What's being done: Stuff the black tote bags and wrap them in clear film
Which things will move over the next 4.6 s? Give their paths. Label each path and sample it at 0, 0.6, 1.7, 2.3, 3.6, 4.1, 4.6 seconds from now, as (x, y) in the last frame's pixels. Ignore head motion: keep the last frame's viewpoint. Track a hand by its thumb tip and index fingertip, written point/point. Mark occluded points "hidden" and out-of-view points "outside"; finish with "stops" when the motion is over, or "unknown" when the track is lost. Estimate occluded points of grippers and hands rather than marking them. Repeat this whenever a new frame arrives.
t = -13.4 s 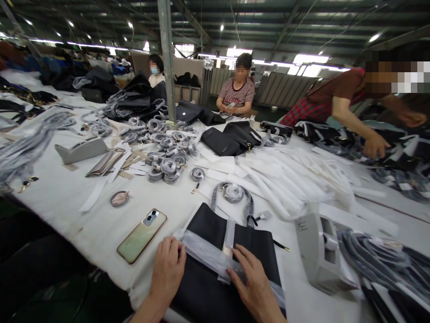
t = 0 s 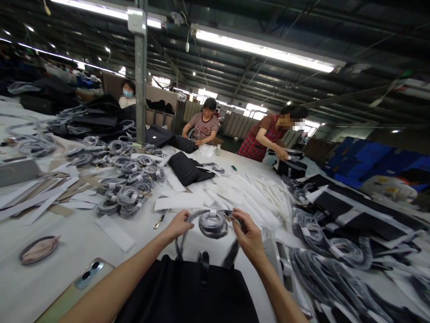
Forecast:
black tote bag: (191, 294) (191, 309) outside (166, 303) (156, 308) (169, 307) (181, 318)
left hand: (195, 223)/(193, 220) (192, 249)/(194, 245) (143, 292)/(146, 291) (140, 267)/(138, 279) (147, 277)/(144, 280) unknown
right hand: (233, 221)/(230, 211) (225, 261)/(223, 259) (250, 300)/(242, 297) (179, 264)/(182, 279) (170, 262)/(180, 272) (165, 254)/(170, 267) (232, 284)/(233, 290)

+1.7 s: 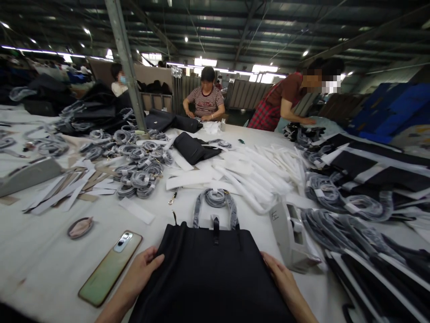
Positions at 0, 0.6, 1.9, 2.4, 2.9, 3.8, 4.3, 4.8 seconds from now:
black tote bag: (212, 278) (189, 260) (181, 264) (191, 263) (203, 270) (199, 267) (200, 255) (203, 241)
left hand: (167, 253)/(171, 253) (162, 235)/(162, 244) (170, 242)/(168, 245) unknown
right hand: (263, 254)/(256, 253) (194, 231)/(200, 242) (187, 230)/(197, 237) (181, 224)/(188, 234) (246, 243)/(247, 248) (237, 229)/(234, 229) (242, 230)/(237, 229) (241, 231)/(239, 226)

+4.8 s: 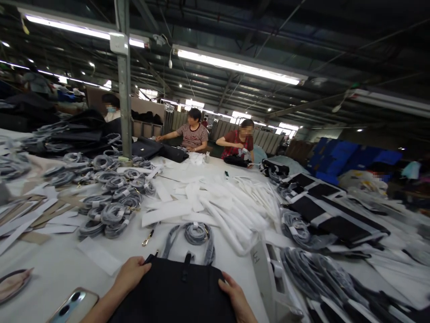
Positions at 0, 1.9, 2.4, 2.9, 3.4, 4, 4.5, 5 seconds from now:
black tote bag: (176, 294) outside outside outside outside outside outside outside
left hand: (149, 264)/(144, 271) outside outside outside outside outside (156, 275)/(150, 282) (150, 264)/(147, 270)

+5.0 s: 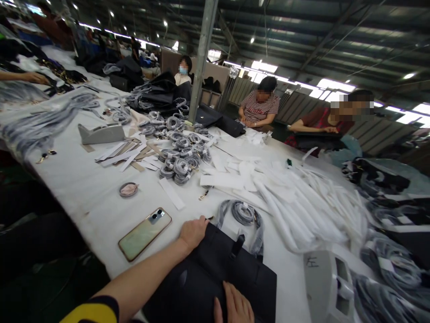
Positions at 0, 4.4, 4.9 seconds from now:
translucent film strip: hidden (213, 281) (214, 261)
left hand: (208, 220)/(204, 223) (218, 318)/(232, 293) outside/(234, 294)

